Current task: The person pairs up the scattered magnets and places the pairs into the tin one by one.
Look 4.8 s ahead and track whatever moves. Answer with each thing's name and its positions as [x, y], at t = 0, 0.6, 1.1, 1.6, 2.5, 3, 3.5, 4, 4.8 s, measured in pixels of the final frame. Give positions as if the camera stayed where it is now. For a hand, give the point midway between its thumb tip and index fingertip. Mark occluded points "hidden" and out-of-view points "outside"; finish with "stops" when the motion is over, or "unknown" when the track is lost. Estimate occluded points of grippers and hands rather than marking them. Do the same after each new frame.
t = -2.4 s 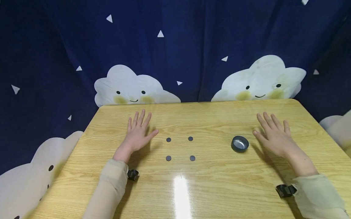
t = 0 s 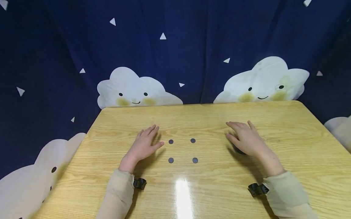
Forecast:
dark disc magnet: [171, 142] [171, 142] [171, 142] [171, 142] [171, 141] [172, 142] [174, 142] [177, 142] [181, 143]
left hand: [163, 134] [166, 138] [170, 140] [174, 142] [174, 142] [174, 142] [176, 143] [179, 142] [182, 142]
right hand: [227, 129] [218, 132] [210, 135] [204, 137] [197, 140] [196, 141] [194, 142] [193, 142] [191, 143]

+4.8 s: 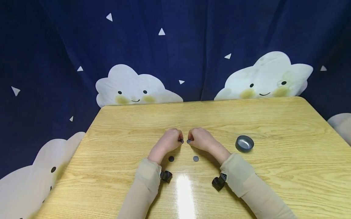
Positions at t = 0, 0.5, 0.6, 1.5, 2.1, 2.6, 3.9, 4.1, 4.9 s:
left hand: [183, 141] [185, 141] [185, 141] [190, 141] [190, 142] stops
right hand: [191, 141] [190, 142] [190, 141] [196, 141] [205, 138] [214, 134] [238, 138] [240, 139] [245, 143]

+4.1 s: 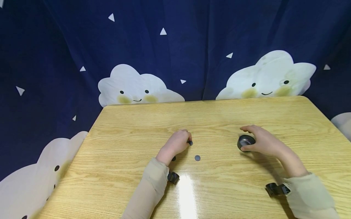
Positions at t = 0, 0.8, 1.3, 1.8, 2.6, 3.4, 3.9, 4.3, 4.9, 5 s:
dark disc magnet: [189, 142] [189, 143] [190, 143] [190, 143] [190, 144] [200, 142] [211, 144] [218, 145] [229, 143] [230, 143]
dark disc magnet: [191, 143] [192, 144] [192, 143] [192, 144] [193, 144] [203, 143] [214, 145] [221, 146] [232, 144] [234, 143]
left hand: [192, 143] [193, 143] [192, 143] [192, 144] [193, 145] [203, 143] [214, 147] [221, 147] [231, 144] [234, 144]

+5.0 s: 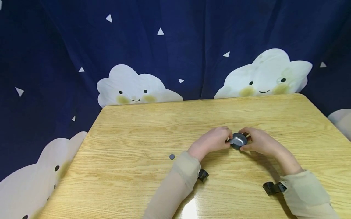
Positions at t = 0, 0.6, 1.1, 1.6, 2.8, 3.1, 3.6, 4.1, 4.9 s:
dark disc magnet: [228, 141] [236, 140] [239, 140] [240, 139] hidden hidden hidden hidden hidden
dark disc magnet: [231, 141] [240, 141] [242, 141] [243, 141] hidden hidden hidden hidden hidden
left hand: [231, 142] [238, 141] [243, 142] [243, 142] [237, 142] [230, 143] [216, 144] [200, 144] [184, 150]
right hand: [240, 141] [240, 141] [240, 142] [240, 142] [239, 141] [237, 137] [225, 137] [214, 143] [202, 153]

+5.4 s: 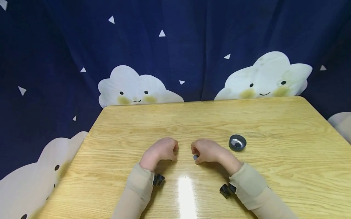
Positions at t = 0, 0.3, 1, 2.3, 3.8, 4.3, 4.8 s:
dark disc magnet: [174, 157] [174, 156] [176, 154] [188, 155] stops
left hand: [176, 156] [175, 157] [177, 155] [189, 156] [189, 155] [189, 156] [193, 156]

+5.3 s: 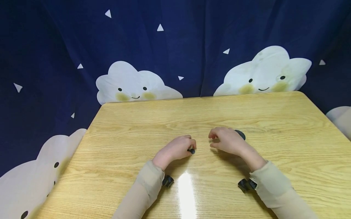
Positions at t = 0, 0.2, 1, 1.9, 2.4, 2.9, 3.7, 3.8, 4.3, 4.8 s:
dark disc magnet: [190, 150] [190, 150] [190, 151] [195, 149] [203, 147] [211, 143] [225, 138] [227, 137] [232, 134] [236, 136]
dark disc magnet: [192, 151] [192, 152] [193, 152] [197, 151] [205, 148] [214, 144] [228, 138] [230, 137] [236, 134] [239, 137]
left hand: [195, 152] [195, 152] [194, 152] [198, 151] [206, 149] [216, 145] [229, 138] [231, 137] [238, 134] [241, 137]
right hand: [211, 142] [216, 139] [230, 135] [238, 138] stops

